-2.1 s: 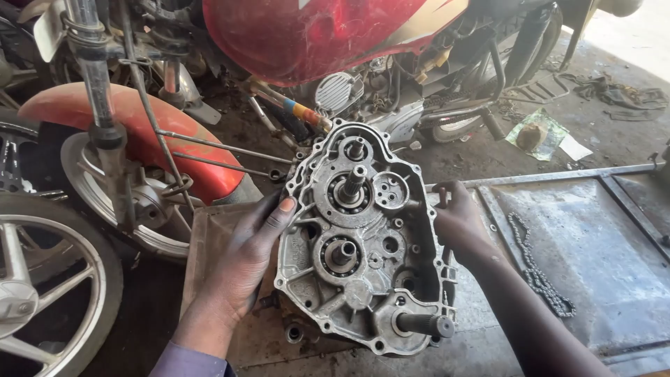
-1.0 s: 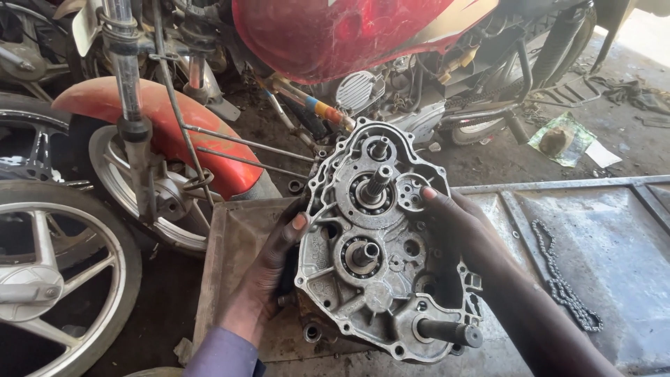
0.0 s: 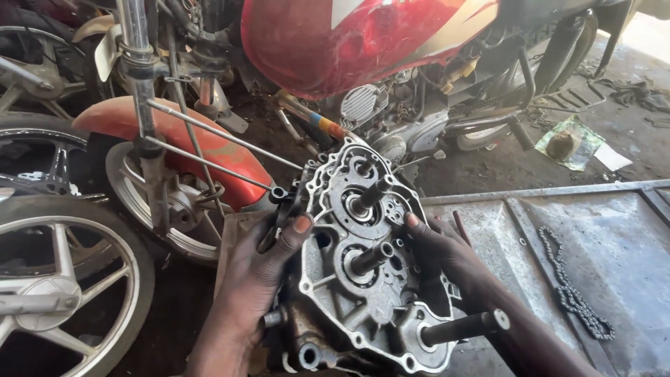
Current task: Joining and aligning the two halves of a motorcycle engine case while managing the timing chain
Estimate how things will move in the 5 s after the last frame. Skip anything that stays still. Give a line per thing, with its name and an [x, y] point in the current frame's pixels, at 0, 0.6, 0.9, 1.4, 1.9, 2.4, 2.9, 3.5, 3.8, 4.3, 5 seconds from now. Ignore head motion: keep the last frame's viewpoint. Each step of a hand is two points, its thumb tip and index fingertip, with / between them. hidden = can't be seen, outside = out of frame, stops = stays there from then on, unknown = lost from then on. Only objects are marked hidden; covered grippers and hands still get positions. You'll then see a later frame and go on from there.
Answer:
metal engine crankcase with long studs: [361, 257] [376, 259] [383, 257] [400, 264] [389, 271] [382, 266] [372, 268] [374, 264] [374, 265] [385, 266] [391, 269]
left hand: [303, 216]/[305, 212] [330, 240]/[318, 211] [320, 247]/[299, 223] [333, 247]/[279, 210] [320, 259]/[271, 204] [311, 262]/[263, 192] [314, 265]/[279, 196] [303, 262]/[241, 202] [303, 270]/[270, 200] [301, 273]/[265, 199] [298, 279]/[260, 206]
right hand: [405, 217]/[389, 224] [418, 212]/[408, 184] [436, 234]/[416, 190] [437, 230]/[419, 195] [446, 248]/[462, 266] [445, 241]/[429, 252] [432, 232]/[408, 190] [449, 182]/[418, 183] [582, 189]/[519, 225] [571, 200]/[546, 268] [591, 218]/[541, 268]

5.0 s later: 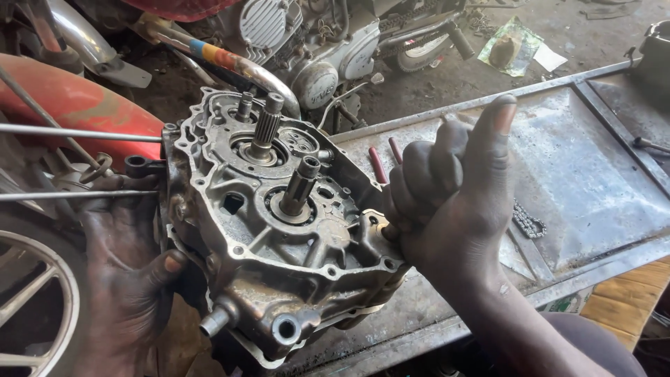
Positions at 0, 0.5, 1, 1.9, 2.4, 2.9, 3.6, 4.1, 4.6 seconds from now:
metal engine crankcase with long studs: [283, 225] [277, 228] [277, 214] [236, 243] [273, 226] [230, 247] [268, 239] [265, 239] [272, 238]
red-handled pliers: [387, 168] [387, 168] [387, 168] [387, 168] [387, 168] [387, 168] [410, 205] [441, 133] [348, 238]
left hand: [183, 258]/[118, 174] [183, 255]/[120, 176] [177, 228]/[130, 174] [138, 191]/[141, 180] [127, 201]/[154, 199] [119, 207]/[136, 201] [110, 214]/[92, 205] [110, 215]/[93, 224] [117, 210]/[94, 234]
right hand: [507, 110]/[457, 190] [496, 116]/[461, 196] [494, 99]/[469, 179] [393, 259]/[376, 323] unknown

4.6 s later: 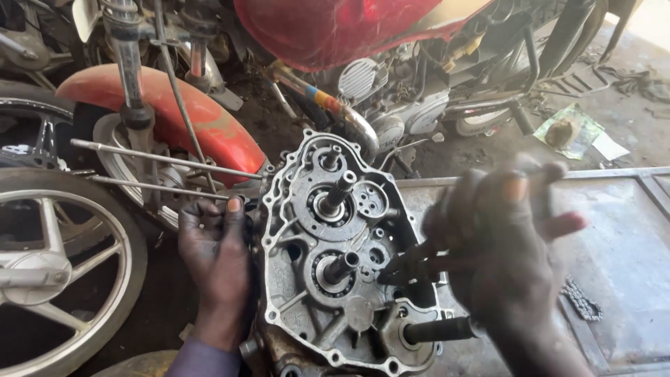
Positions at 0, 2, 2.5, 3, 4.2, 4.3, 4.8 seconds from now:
metal engine crankcase with long studs: [343, 253] [345, 253] [339, 252] [338, 254] [344, 250] [342, 249] [365, 227]
red-handled pliers: [440, 257] [441, 263] [444, 256] [515, 249] [423, 225] [424, 224] [463, 209]
left hand: [234, 203]/[217, 217] [217, 199]/[208, 225] [214, 199]/[207, 225] [211, 198]/[207, 222] [264, 209]/[276, 184] [262, 209]/[283, 185] [296, 202]/[292, 150]
right hand: [515, 157]/[493, 205] [503, 177]/[490, 207] [520, 186]/[509, 194] [511, 154]/[527, 168] [387, 241]/[390, 240] [387, 242]/[389, 237] [420, 224]/[431, 201]

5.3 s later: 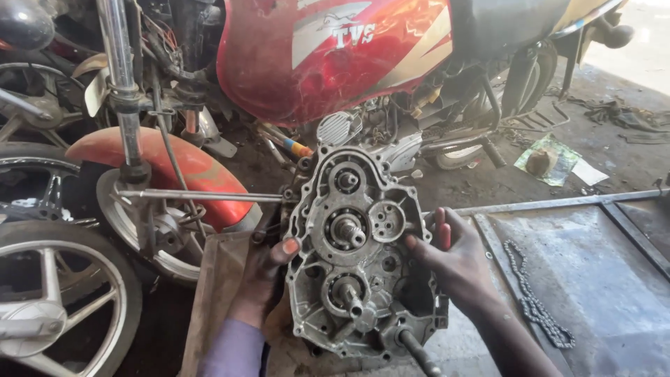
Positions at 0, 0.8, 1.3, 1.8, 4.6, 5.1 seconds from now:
metal engine crankcase with long studs: [361, 260] [361, 251] [361, 247] [360, 244] [358, 254] [360, 251]
red-handled pliers: [444, 237] [433, 283] [424, 289] [413, 296] [466, 356] [483, 259]
left hand: [299, 239]/[304, 189] [301, 236]/[302, 187] [300, 230]/[295, 185] [301, 225]/[294, 183] [301, 233]/[311, 195] [299, 224]/[311, 195]
right hand: [408, 241]/[425, 235] [505, 303]/[468, 305] unknown

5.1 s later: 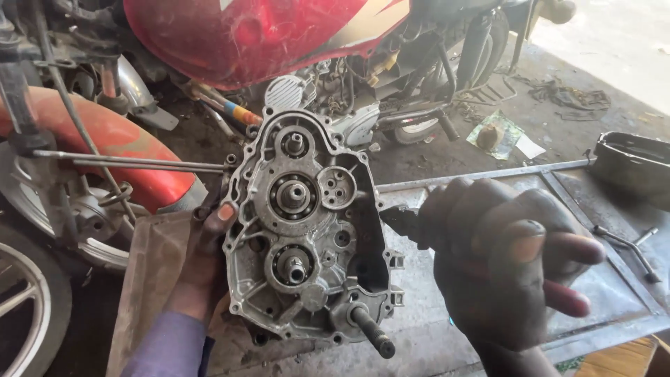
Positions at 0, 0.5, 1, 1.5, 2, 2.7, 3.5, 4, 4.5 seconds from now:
metal engine crankcase with long studs: [306, 230] [309, 224] [309, 229] [307, 227] [310, 227] [308, 226] [310, 228] [312, 232] [296, 274]
red-handled pliers: [434, 232] [422, 220] [418, 230] [424, 266] [415, 274] [418, 274] [423, 305] stops
left hand: [231, 203]/[248, 169] [239, 199]/[261, 172] [239, 197]/[258, 169] [239, 198]/[245, 165] [239, 195]/[248, 161] [247, 186]/[249, 177] [222, 205]/[229, 177] [233, 208]/[233, 172] [203, 251]/[212, 224]
right hand: [535, 248]/[506, 274] [468, 211]/[458, 239] [390, 201]/[403, 221] [390, 204]/[399, 218] [384, 219]/[398, 209] [389, 213]/[399, 207] [361, 202]/[350, 181] [362, 207]/[353, 177] [352, 229]/[337, 233]

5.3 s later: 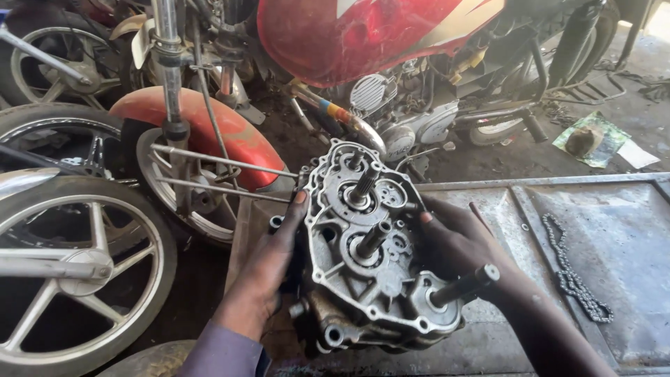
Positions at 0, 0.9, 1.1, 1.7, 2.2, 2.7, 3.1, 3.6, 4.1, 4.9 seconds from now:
metal engine crankcase with long studs: [368, 251] [370, 246] [366, 252] [380, 261] [390, 258] [402, 245] [396, 244] [384, 222] [387, 225] [392, 225]
left hand: [300, 198]/[308, 197] [250, 175]/[278, 164] [255, 180]/[267, 164] [250, 206]/[232, 193] [282, 181]/[278, 182] [309, 210]/[307, 171] [299, 200]/[318, 188] [307, 203]/[313, 190] [337, 242]/[284, 179] [342, 251]/[350, 193]
right hand: [417, 217]/[395, 205] [410, 210]/[379, 206] [414, 218]/[388, 206] [446, 197]/[428, 199] [475, 201]/[468, 184] [477, 183]/[464, 185] [495, 167]/[467, 170] [435, 205]/[438, 144] [437, 160]/[434, 147] [441, 161]/[437, 150]

